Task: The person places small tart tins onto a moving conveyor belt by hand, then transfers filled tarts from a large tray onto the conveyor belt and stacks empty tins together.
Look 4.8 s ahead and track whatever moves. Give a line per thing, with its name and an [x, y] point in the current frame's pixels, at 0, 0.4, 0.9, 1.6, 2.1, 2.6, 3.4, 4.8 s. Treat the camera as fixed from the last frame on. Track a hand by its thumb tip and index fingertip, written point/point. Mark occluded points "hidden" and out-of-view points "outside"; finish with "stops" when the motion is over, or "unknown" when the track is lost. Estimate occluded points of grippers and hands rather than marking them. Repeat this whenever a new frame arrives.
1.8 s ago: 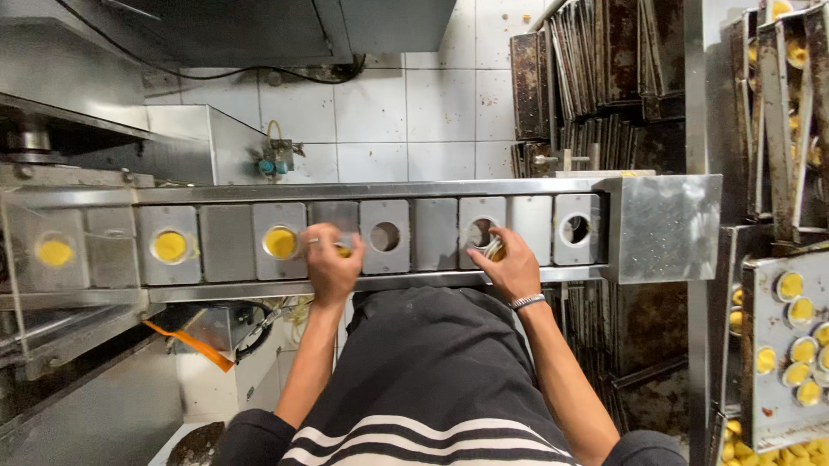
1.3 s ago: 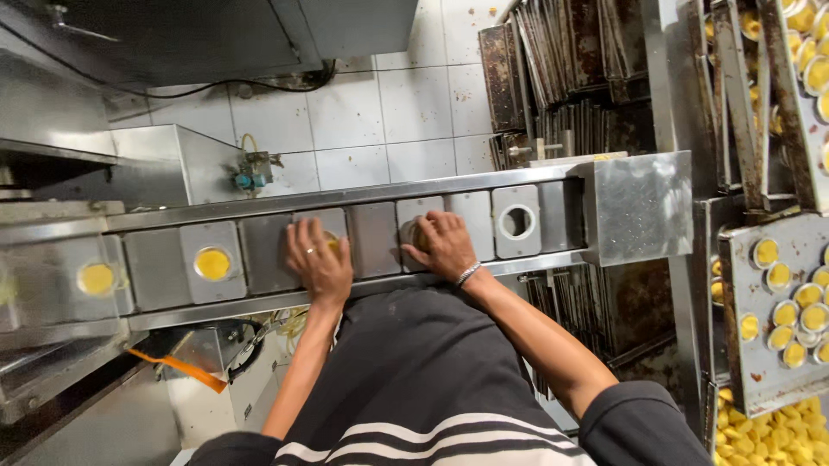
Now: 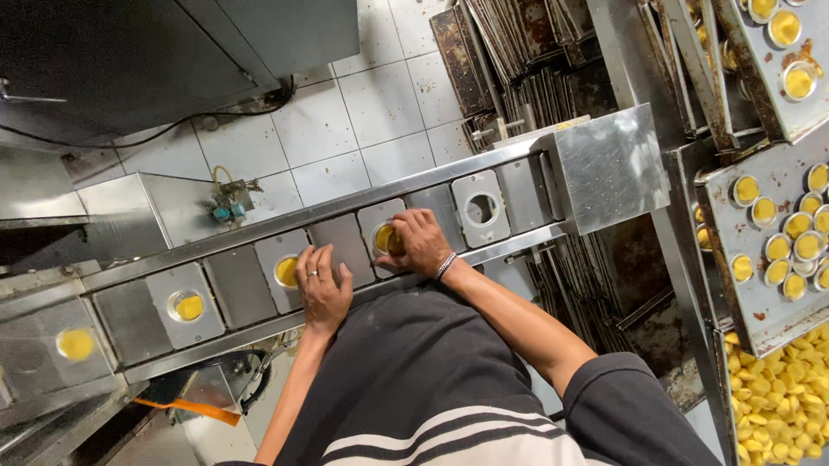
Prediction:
short stack of filled tart tins: [391, 238] [452, 215] [430, 235] [471, 226] [411, 240] [455, 221] [409, 236] hidden
left hand: [341, 272]/[333, 254] [340, 277]/[338, 259] [366, 254]/[368, 238] [366, 272]/[361, 247] [365, 270]/[368, 252] [374, 267]/[367, 242] [373, 273]/[370, 244] [648, 203]/[699, 185]
right hand: [376, 262]/[391, 231] [421, 233]/[447, 210] [412, 249]/[423, 223] [441, 237]/[466, 217] [384, 260]/[397, 230] [451, 222]/[449, 216] [398, 230]/[402, 218] [643, 287]/[635, 248]

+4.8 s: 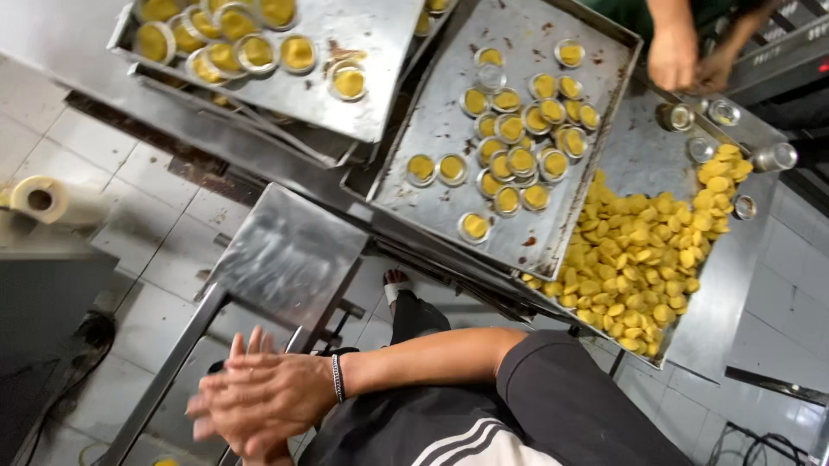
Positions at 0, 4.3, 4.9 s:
left hand: [178, 380]/[215, 321] [250, 154]/[231, 143] [316, 62]/[265, 22]
right hand: [251, 438]/[221, 410] outside outside

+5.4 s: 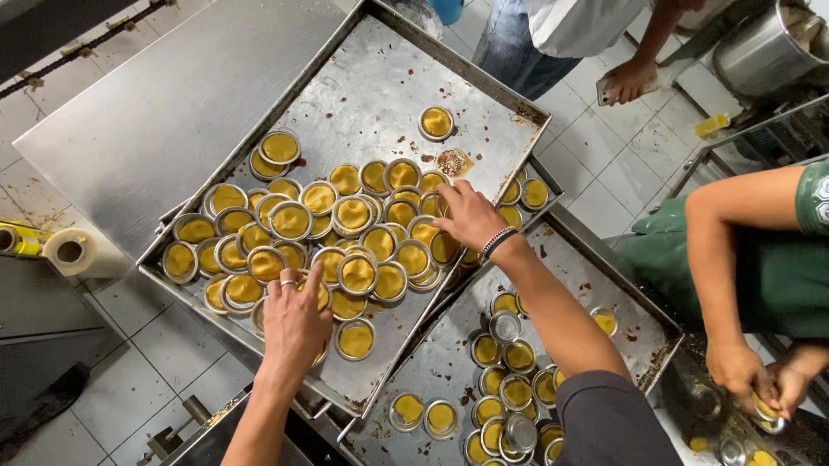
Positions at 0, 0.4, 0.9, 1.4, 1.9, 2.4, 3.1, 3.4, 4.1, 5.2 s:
stack of filled tart tins: [311, 295] [353, 263] [368, 247] [365, 240] [346, 233] [333, 194] [329, 211] [310, 231] [334, 277] [254, 434]
tall stack of filled tart tins: [444, 207] [466, 188] [434, 246] [445, 198] [456, 114] [436, 134] [440, 176] [440, 173] [449, 216] [489, 221]
left hand: [327, 324]/[319, 271] [367, 297]/[375, 261] [383, 278]/[390, 238] [395, 258]/[377, 236] [339, 222]/[351, 208] [359, 210]/[333, 185] [364, 233]/[345, 198] [350, 253]/[325, 216] [335, 308]/[343, 266] [222, 448]/[280, 398]
right hand: [434, 226]/[439, 193] [443, 195]/[459, 177] [431, 277]/[425, 242] [449, 230]/[434, 185] [440, 149]/[441, 102] [422, 156]/[420, 128] [454, 200]/[426, 171] [448, 203]/[426, 167] [450, 245]/[440, 210] [525, 215]/[471, 198]

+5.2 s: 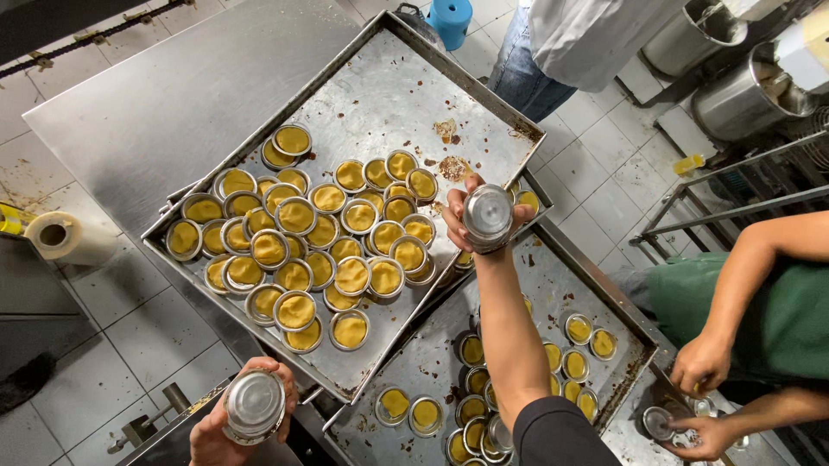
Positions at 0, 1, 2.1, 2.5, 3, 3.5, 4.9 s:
stack of filled tart tins: [254, 405] [279, 416] outside outside outside outside outside
tall stack of filled tart tins: [488, 217] [416, 182] [412, 204] [400, 258] [369, 284] [398, 286] outside
left hand: [224, 414]/[280, 375] [258, 437]/[300, 384] outside/[187, 430] outside/[189, 452] outside outside outside
right hand: [521, 214]/[473, 195] [415, 212]/[414, 172] [409, 239]/[411, 196] [411, 291]/[396, 253] [368, 315]/[363, 270] [406, 313]/[357, 274] outside

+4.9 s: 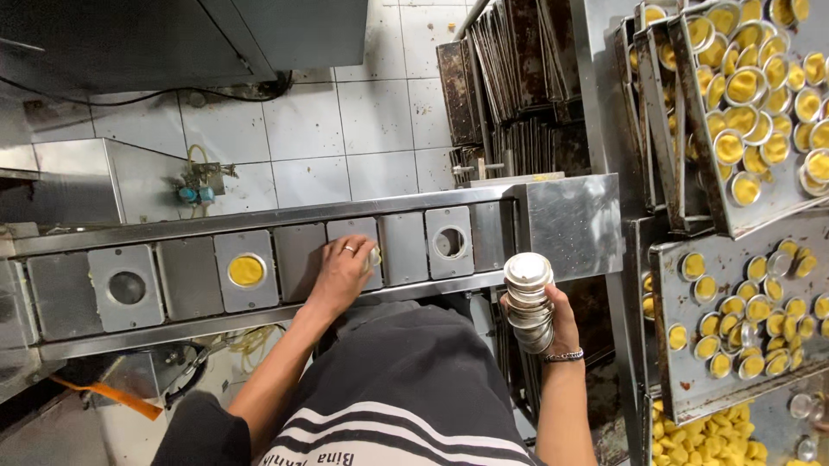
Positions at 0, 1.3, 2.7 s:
stack of filled tart tins: [367, 256] [337, 255] [333, 261]
tall stack of filled tart tins: [530, 302] [459, 250] [459, 251]
left hand: [368, 281]/[373, 252] [370, 267]/[337, 245] [348, 268]/[339, 249]
right hand: [553, 289]/[520, 278] [441, 275]/[463, 248] [438, 267]/[471, 246]

